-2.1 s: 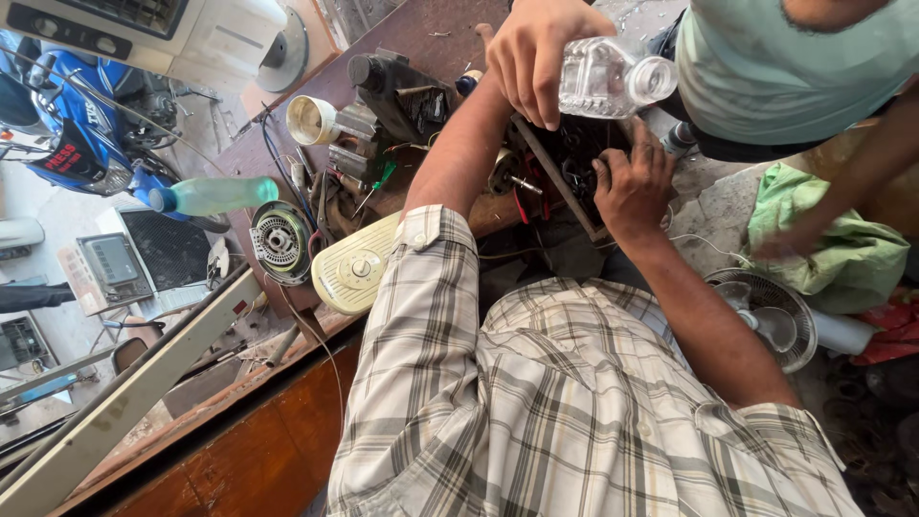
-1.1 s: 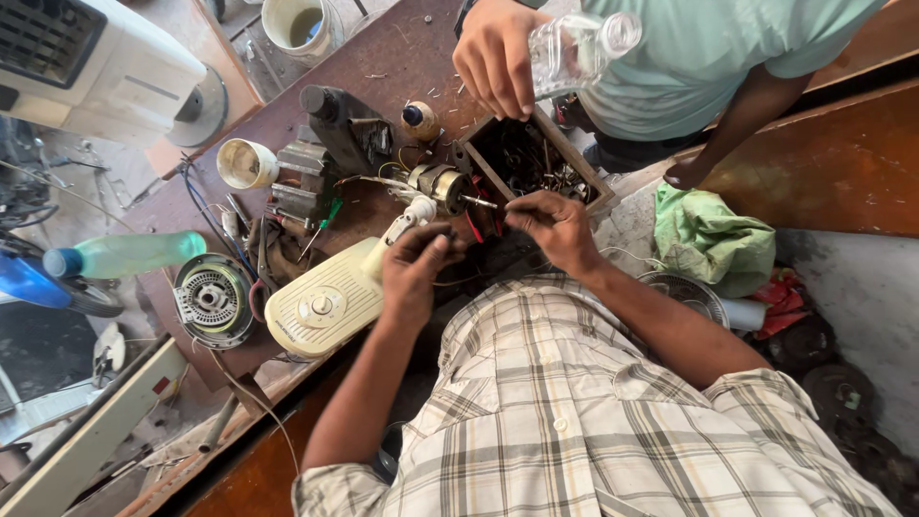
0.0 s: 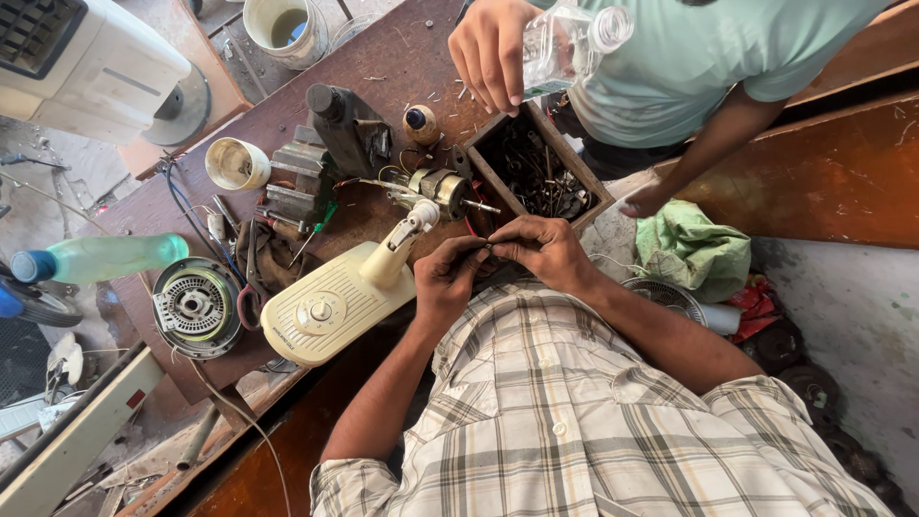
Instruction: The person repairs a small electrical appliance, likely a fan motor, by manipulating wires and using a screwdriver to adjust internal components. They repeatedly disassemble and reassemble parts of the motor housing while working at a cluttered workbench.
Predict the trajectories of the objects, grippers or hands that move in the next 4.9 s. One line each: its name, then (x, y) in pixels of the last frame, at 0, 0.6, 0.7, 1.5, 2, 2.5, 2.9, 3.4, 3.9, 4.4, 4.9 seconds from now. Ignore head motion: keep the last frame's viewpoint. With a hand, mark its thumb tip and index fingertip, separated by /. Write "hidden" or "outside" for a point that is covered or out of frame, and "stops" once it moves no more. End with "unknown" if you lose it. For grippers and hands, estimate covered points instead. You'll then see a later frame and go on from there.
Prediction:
cream fan with exposed motor: (386, 260) (386, 260) (386, 260) (386, 260) (386, 260) (386, 260) (386, 260) (386, 260) (386, 260) (386, 260) (404, 240)
small metal pin: (487, 244) (488, 248) (488, 249) (489, 254) (486, 258) (487, 278) (476, 274) (366, 211) hidden hidden hidden
left hand: (485, 253)/(484, 242) (484, 261)/(486, 249) (482, 263)/(484, 249) (483, 266)/(481, 255) (481, 269)/(479, 258) (478, 277)/(486, 274) (462, 275)/(470, 285) (363, 222)/(362, 231) (372, 201)/(354, 205) (443, 210)/(401, 174) (440, 207)/(403, 163)
right hand: (497, 252)/(493, 241) (494, 246)/(502, 248) (494, 244)/(504, 250) (498, 250)/(505, 261) (495, 260)/(489, 253) (497, 280)/(490, 268) (497, 273)/(492, 263) (517, 244)/(512, 235) (522, 252)/(519, 244) (508, 261)/(507, 255) (505, 274)/(505, 268)

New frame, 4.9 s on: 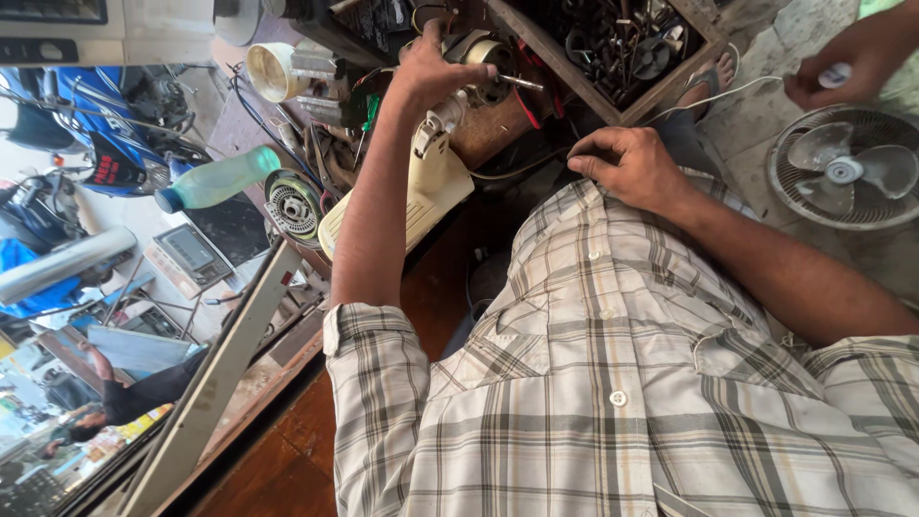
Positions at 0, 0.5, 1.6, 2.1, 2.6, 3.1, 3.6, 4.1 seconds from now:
cream fan with exposed motor: (429, 158) (428, 158) (435, 171) (418, 171) (420, 165) (427, 174) stops
left hand: (492, 78)/(441, 22) (486, 88)/(445, 32) (489, 104)/(436, 69) (449, 121)/(427, 94) (443, 128)/(425, 94) (397, 143)/(404, 121) (396, 140)/(398, 133) (413, 121)/(404, 116)
right hand: (571, 165)/(574, 153) (529, 152)/(532, 144) (502, 136)/(510, 119) (532, 109)/(527, 113) (491, 72)/(481, 82) (484, 87)/(477, 95) (468, 96)/(462, 105) (468, 95)/(459, 105)

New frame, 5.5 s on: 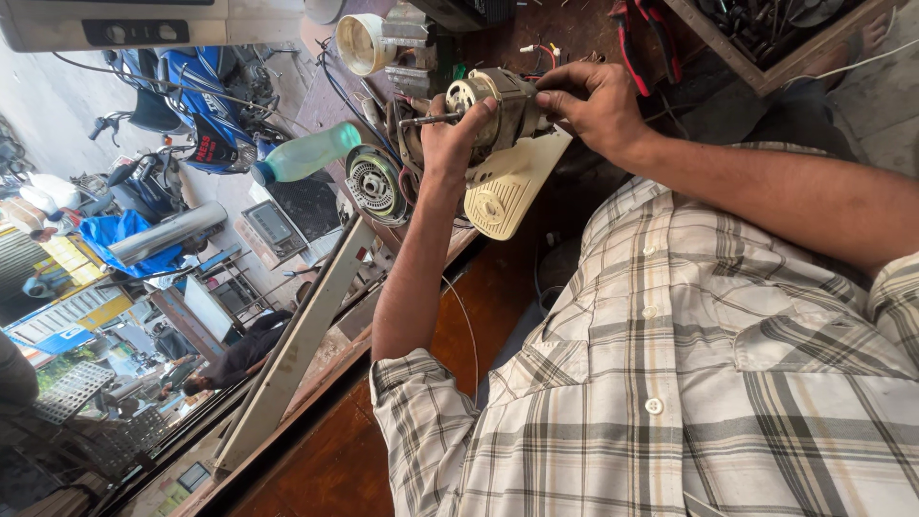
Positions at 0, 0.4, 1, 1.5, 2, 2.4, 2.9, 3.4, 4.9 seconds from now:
cream fan with exposed motor: (503, 152) (497, 155) (510, 148) (536, 145) (522, 136) (518, 139) (519, 144) (531, 146) (534, 144)
left hand: (486, 103)/(476, 100) (488, 105)/(477, 100) (522, 149)/(431, 126) (545, 133)/(508, 88) (526, 153)/(503, 90) (534, 154)/(498, 83) (540, 158)/(499, 87) (547, 156)/(509, 84) (548, 156)/(513, 85)
right hand: (539, 99)/(536, 88) (540, 89)/(536, 82) (541, 82)/(536, 78) (544, 81)/(540, 77) (551, 85)/(542, 81) (548, 107)/(545, 90) (553, 110)/(550, 94) (562, 107)/(557, 95) (562, 106)/(561, 96)

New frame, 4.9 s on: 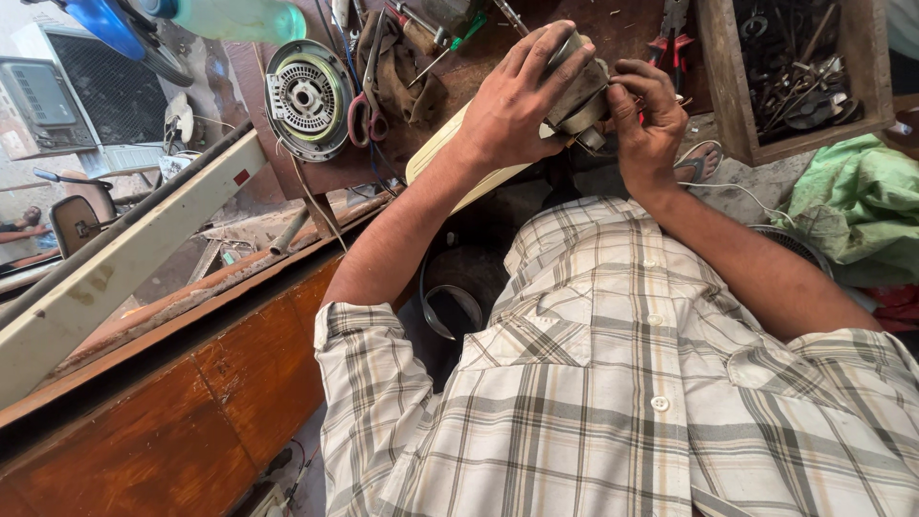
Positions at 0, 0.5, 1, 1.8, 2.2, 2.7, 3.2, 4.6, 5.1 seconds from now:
right hand: (612, 92)/(610, 83) (608, 97)/(610, 81) (629, 90)/(627, 72) (598, 117)/(629, 71) (601, 113)/(621, 72) (604, 109)/(618, 75) (601, 113)/(623, 73) (606, 103)/(617, 76) (612, 91)/(617, 79)

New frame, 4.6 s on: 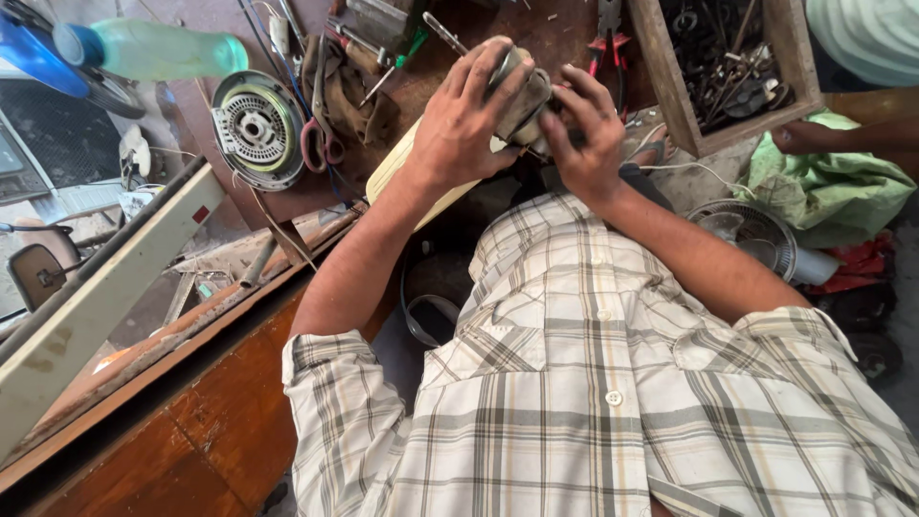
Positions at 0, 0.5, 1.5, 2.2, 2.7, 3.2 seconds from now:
right hand: (549, 116)/(556, 90) (554, 104)/(557, 92) (551, 106)/(553, 94) (548, 107)/(553, 95) (548, 106)/(550, 98) (555, 181)/(574, 115)

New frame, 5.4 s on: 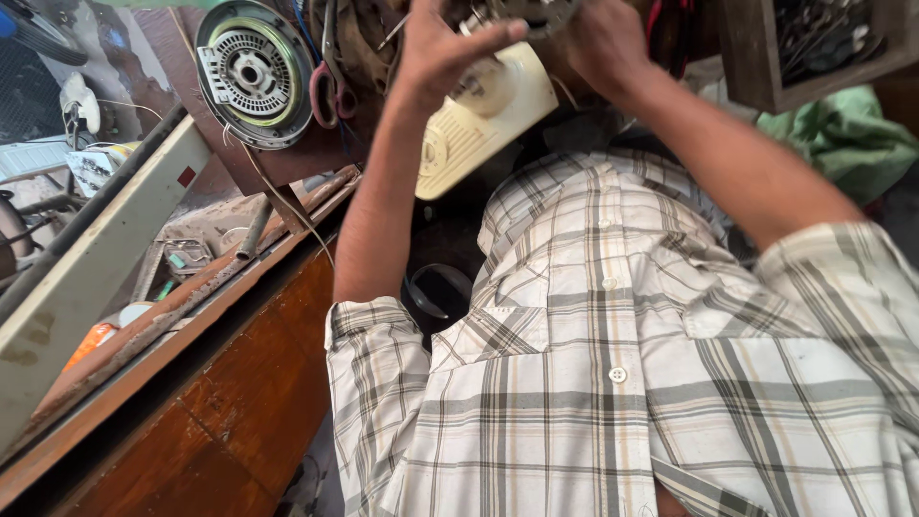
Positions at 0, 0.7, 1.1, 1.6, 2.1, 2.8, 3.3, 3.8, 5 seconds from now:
cream fan with exposed motor: (485, 83) (491, 120) (481, 112) (440, 110) (456, 128) (462, 137) stops
left hand: (511, 37)/(492, 0) (562, 46)/outside (587, 39)/outside (577, 41)/outside (578, 60)/(556, 9) (600, 10)/outside outside/(552, 2) outside/(542, 19) outside/(536, 16)
right hand: (577, 29)/(582, 8) outside outside outside outside (617, 2)/(613, 0) (572, 22)/(565, 18) (571, 27)/(567, 27) (567, 31)/(565, 30)

